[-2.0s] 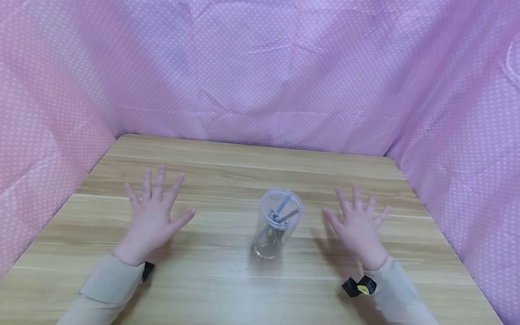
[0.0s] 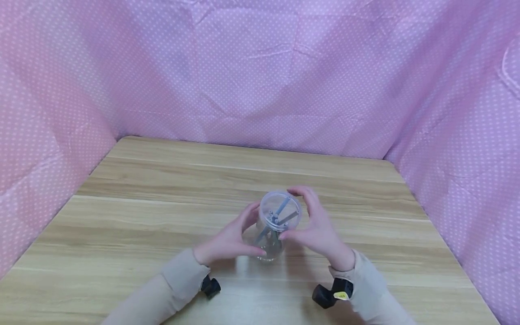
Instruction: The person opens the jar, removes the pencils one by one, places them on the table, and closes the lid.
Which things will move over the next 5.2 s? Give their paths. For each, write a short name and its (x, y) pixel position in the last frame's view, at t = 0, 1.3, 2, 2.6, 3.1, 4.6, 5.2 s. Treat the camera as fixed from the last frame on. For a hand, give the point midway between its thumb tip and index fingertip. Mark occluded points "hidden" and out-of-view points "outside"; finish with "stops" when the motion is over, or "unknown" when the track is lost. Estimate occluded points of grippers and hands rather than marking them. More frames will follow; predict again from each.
left hand: (264, 228) (279, 233) (278, 232) stops

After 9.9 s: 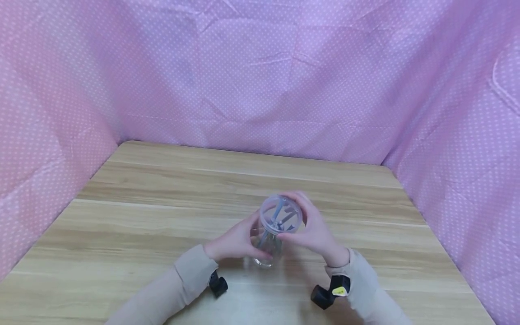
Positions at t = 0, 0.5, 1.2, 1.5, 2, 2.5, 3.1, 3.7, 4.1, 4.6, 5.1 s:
clear plastic jar lid: (281, 215) (281, 215) (280, 215) (277, 212) (272, 208) (270, 206) (271, 207) (273, 210) (274, 211) (274, 210) (270, 204)
left hand: (273, 235) (272, 235) (272, 235) (270, 233) (266, 229) (265, 227) (265, 228) (266, 230) (266, 231) (266, 231) (262, 225)
right hand: (276, 215) (284, 214) (278, 217) (272, 216) (268, 209) (270, 206) (272, 206) (277, 212) (272, 214) (273, 211) (271, 204)

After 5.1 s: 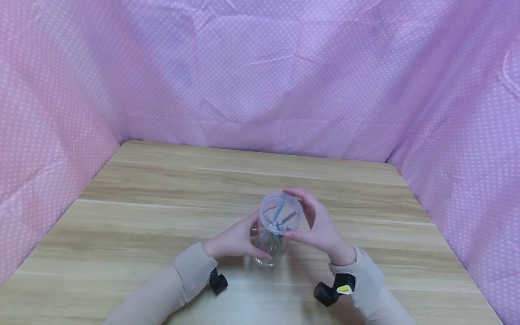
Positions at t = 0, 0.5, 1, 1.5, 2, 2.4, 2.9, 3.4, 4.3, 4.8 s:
clear plastic jar lid: (281, 213) (282, 194) (314, 196) (314, 220) (315, 235) (314, 241) (312, 242) (310, 243) stops
right hand: (282, 212) (289, 199) (320, 201) (318, 221) (315, 235) (313, 239) (312, 242) (310, 244) (313, 230) (315, 215)

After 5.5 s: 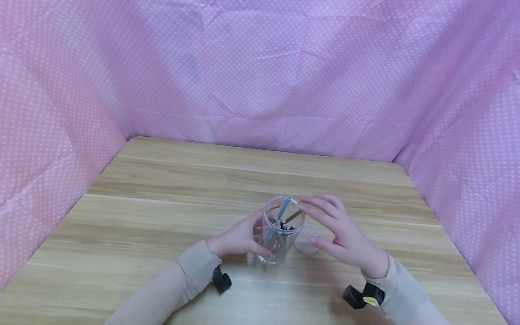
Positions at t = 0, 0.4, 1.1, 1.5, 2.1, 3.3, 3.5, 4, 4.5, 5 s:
yellow pencil: (282, 226) (282, 226) (274, 222) (274, 221) (275, 225) (286, 218) (289, 213) (293, 200) (294, 199) (306, 192)
right hand: (302, 223) (298, 225) (286, 207) (280, 208) (278, 214) (294, 177) (299, 174) (309, 160) (311, 156) (334, 153)

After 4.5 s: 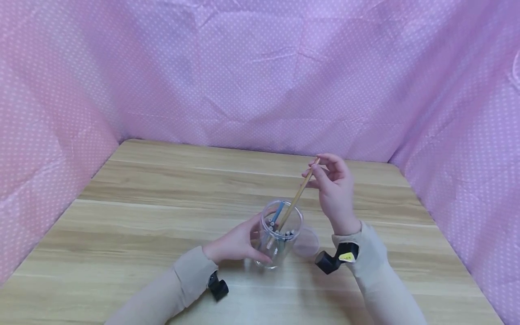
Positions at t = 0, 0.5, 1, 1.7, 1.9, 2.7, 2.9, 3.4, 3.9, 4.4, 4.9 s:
yellow pencil: (293, 203) (309, 198) (335, 198) (349, 228) (343, 235) (336, 240) (334, 239) (328, 237) (323, 234) stops
left hand: (273, 236) (279, 241) (282, 244) (279, 240) (276, 239) stops
right hand: (314, 161) (335, 157) (356, 164) (352, 193) (345, 199) (328, 209) (325, 208) (320, 206) (317, 205) (315, 207) (316, 202)

